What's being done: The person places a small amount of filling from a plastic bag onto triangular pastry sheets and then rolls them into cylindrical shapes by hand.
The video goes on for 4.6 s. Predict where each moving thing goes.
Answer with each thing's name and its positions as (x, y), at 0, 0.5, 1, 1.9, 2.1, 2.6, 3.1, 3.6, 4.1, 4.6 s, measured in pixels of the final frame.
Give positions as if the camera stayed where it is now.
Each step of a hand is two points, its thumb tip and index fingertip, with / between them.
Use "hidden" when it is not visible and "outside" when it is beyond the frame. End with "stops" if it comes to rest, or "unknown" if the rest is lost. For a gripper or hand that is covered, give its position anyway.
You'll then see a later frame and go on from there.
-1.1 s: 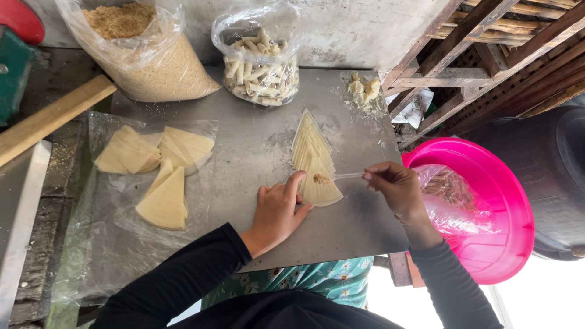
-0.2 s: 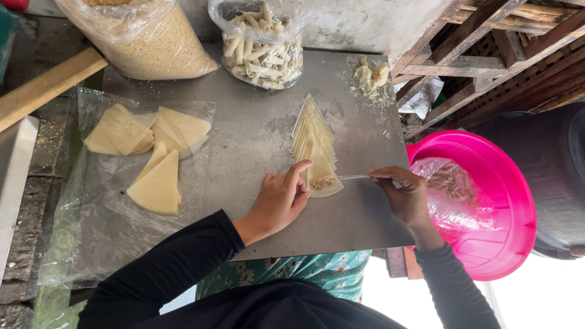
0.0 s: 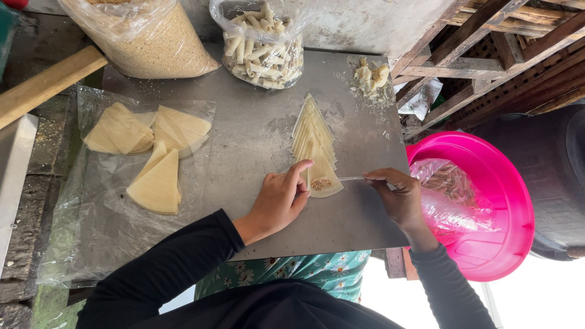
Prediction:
small clear plastic spoon: (348, 179) (351, 177) (331, 120) hidden hidden hidden hidden hidden hidden hidden
triangular pastry sheet with filling: (321, 175) (321, 175) (321, 175) (321, 175) (321, 175) (319, 172) (316, 168) (319, 171) (320, 163) (315, 165)
left hand: (307, 194)/(310, 165) (309, 196)/(313, 167) (309, 194)/(315, 168) (310, 188)/(318, 165) (312, 191)/(321, 167) (311, 192)/(323, 168) (317, 192)/(326, 167) (322, 183)/(325, 165) (317, 174)/(319, 154) (316, 175)/(305, 151)
right hand: (371, 181)/(367, 176) (378, 179)/(375, 173) (366, 132)/(367, 124) (344, 133)/(347, 123) (346, 181)/(349, 176) (332, 182)/(335, 178) (325, 186)/(321, 178) (326, 181)/(321, 176) (321, 173)/(325, 167) (321, 173)/(325, 168)

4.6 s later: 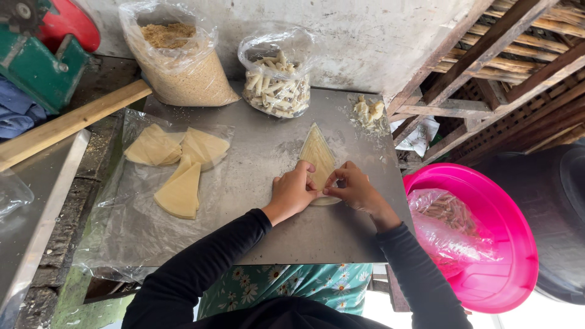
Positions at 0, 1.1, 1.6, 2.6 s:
triangular pastry sheet with filling: (320, 184) (319, 178) (319, 179) (313, 170)
left hand: (321, 193)/(311, 171) (317, 180)/(313, 168) (318, 180)/(316, 167) (307, 174)/(308, 156)
right hand: (325, 193)/(329, 189) (324, 181)/(328, 177) (325, 181)/(325, 177) (318, 181)/(316, 170)

